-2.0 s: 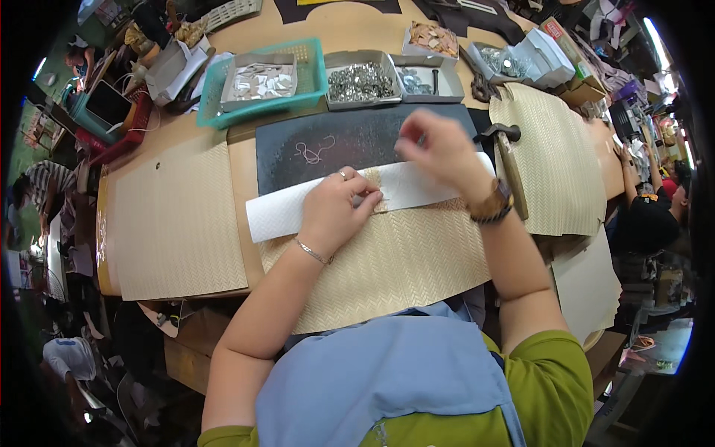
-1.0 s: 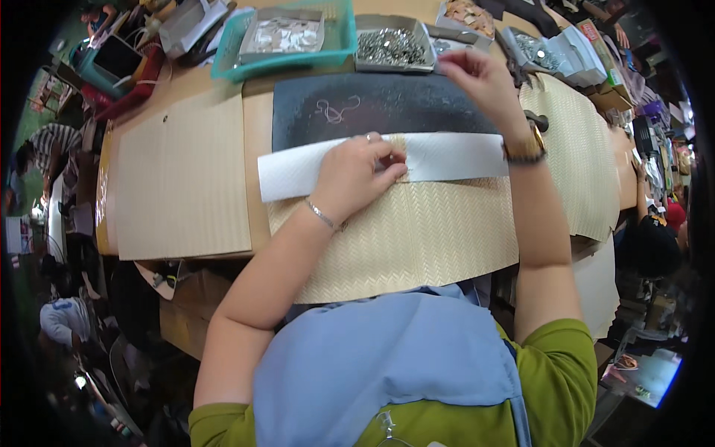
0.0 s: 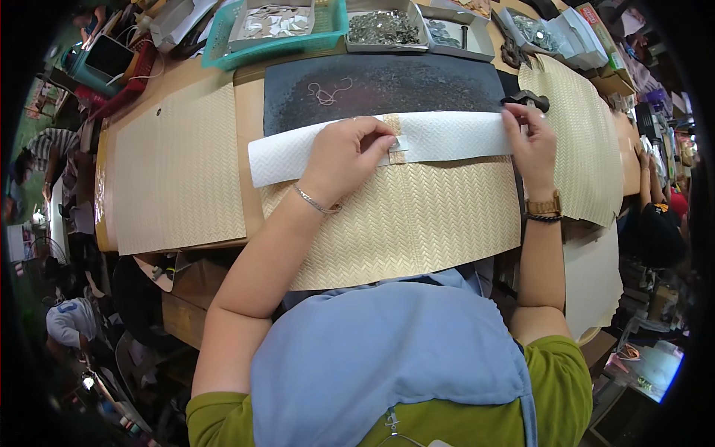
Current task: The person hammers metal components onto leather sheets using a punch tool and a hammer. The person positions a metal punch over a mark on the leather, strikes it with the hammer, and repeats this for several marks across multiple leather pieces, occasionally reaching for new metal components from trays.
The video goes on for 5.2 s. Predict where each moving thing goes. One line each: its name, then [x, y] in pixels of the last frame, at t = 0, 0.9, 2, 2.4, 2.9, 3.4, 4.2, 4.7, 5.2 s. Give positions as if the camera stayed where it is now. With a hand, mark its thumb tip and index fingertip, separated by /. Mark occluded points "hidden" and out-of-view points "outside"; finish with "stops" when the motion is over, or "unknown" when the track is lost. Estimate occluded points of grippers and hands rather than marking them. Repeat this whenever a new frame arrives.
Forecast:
wooden-handled hammer: [531, 110] [532, 128] [467, 154] [450, 153] [430, 150] [479, 149] [531, 118] stops
beige woven-pattern leather sheet: [391, 201] [394, 202] [390, 202] [386, 202] [385, 202] [394, 200] [239, 165] [188, 176] [170, 176]
beige woven-pattern leather sheet: [581, 142] [581, 142] [581, 142] [581, 142] [581, 142] [581, 142] [581, 142] [575, 127] [558, 106]
left hand: [389, 143]/[389, 135] [397, 151]/[391, 140] [389, 148]/[388, 141] [387, 148]/[385, 139] [401, 163]/[375, 95] [364, 162]/[359, 96] [123, 151]/[123, 140] [122, 150]/[107, 148] [297, 152]/[322, 134]
right hand: [502, 117]/[505, 109] [527, 143]/[540, 125] [469, 198]/[479, 149] [466, 199]/[469, 148] [466, 191]/[449, 144] [491, 188]/[497, 144] [559, 149]/[578, 131] [576, 131]/[578, 128] [586, 94]/[572, 80]

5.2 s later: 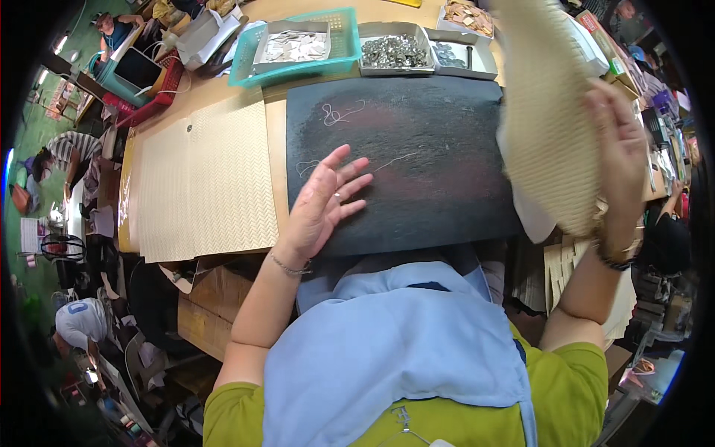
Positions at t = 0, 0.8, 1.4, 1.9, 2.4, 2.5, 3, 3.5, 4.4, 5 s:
beige woven-pattern leather sheet: [550, 117] [401, 173] [411, 182] [404, 179] stops
silver metal snap fastener: hidden hidden hidden hidden hidden hidden [396, 44] [416, 115] [412, 97] [414, 101]
left hand: [322, 163]/[345, 149] [296, 150]/[283, 134] [317, 222]/[307, 205] [302, 39]/[295, 36] [407, 63]/[404, 60] [406, 63]/[403, 60] [405, 45]/[398, 44] [412, 111]/[408, 108] [406, 99]/[402, 84] [399, 88]/[396, 91]
right hand: [582, 105]/[570, 93] [503, 166]/[513, 140] [546, 161]/[556, 148] [447, 121]/[451, 113] [451, 119]/[452, 113] [450, 118]/[452, 113] [451, 117]/[451, 114] [419, 123]/[415, 106] [420, 107]/[417, 97] [418, 108]/[420, 98]

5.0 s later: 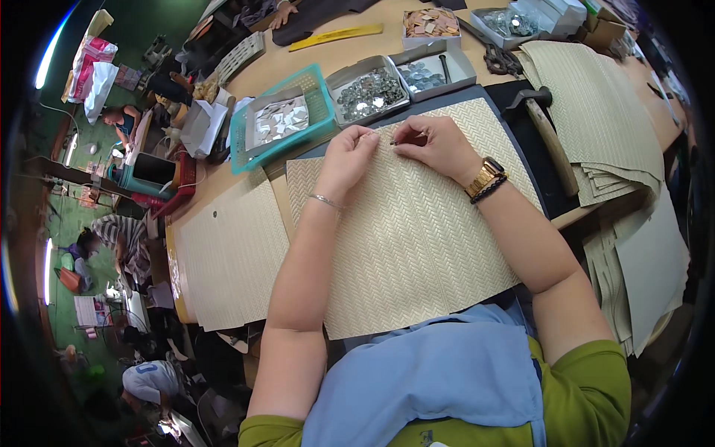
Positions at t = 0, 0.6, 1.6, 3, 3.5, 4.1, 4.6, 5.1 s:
beige woven-pattern leather sheet: [411, 221] [411, 221] [420, 243] [415, 246] stops
left hand: [377, 134]/[377, 137] [379, 135]/[378, 136] [412, 208]/[406, 204] [414, 200]/[407, 195] [410, 199]/[398, 176] [403, 195]/[402, 185] [405, 197]/[398, 180] [401, 195]/[393, 177]
right hand: [399, 149]/[398, 138] [394, 151]/[394, 143] [428, 215]/[427, 206] [319, 124]/[316, 118] [419, 188]/[422, 182] stops

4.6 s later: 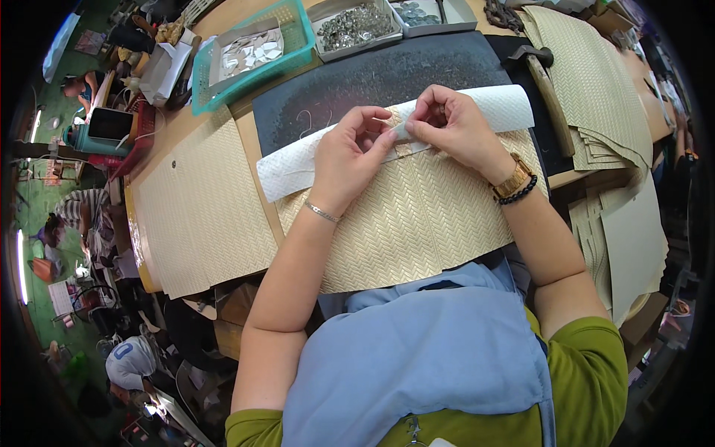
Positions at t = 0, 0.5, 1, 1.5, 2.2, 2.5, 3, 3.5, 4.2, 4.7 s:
wooden-handled hammer: [549, 92] [549, 92] [549, 92] [549, 92] [549, 92] [549, 92] [549, 92] [549, 92] [559, 78] [478, 133]
beige woven-pattern leather sheet: [402, 196] [399, 196] [401, 198] [414, 184] [414, 182] [402, 186] [406, 190] stops
small metal backing plate: hidden hidden hidden hidden [422, 11] [389, 128] [399, 134] [399, 136] [402, 134] [403, 131]
left hand: [392, 135]/[385, 117] [389, 133]/[379, 114] [391, 137]/[391, 132] [401, 134]/[395, 134] [402, 133]/[394, 134] [395, 137]/[387, 133] [392, 140]/[390, 127] [396, 141]/[393, 133] stops
right hand: [409, 127]/[417, 119] [408, 129]/[417, 124] [410, 123]/[410, 115] [426, 16]/[431, 13] [420, 10]/[419, 9] [406, 136]/[399, 126] [408, 141]/[402, 111] [411, 139]/[401, 111] [556, 102]/[556, 102] [490, 177]/[484, 123]

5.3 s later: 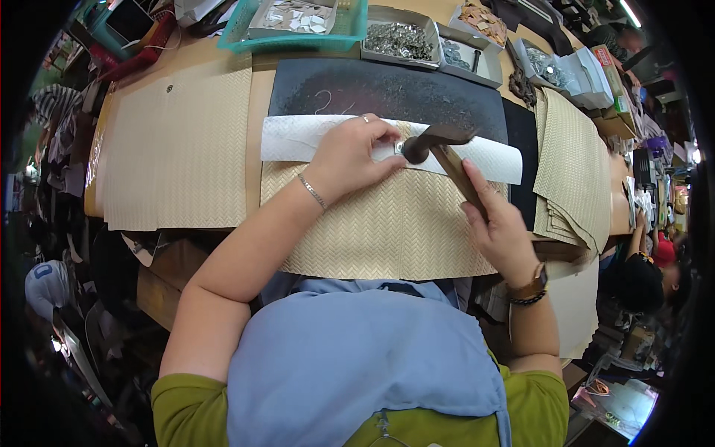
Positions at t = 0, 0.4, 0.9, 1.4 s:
wooden-handled hammer: [452, 168] [436, 150] [506, 154] [526, 154]
beige woven-pattern leather sheet: [388, 199] [386, 199] [397, 199] [389, 168]
small metal backing plate: [399, 146] [405, 142] [412, 136] hidden
left hand: [400, 160]/[398, 133] [402, 168]/[387, 93] [350, 143]/[363, 94] [292, 145]/[295, 137]
right hand: [468, 205]/[470, 159] [471, 189]/[448, 144] [505, 189]/[520, 152] [551, 173]/[574, 159]

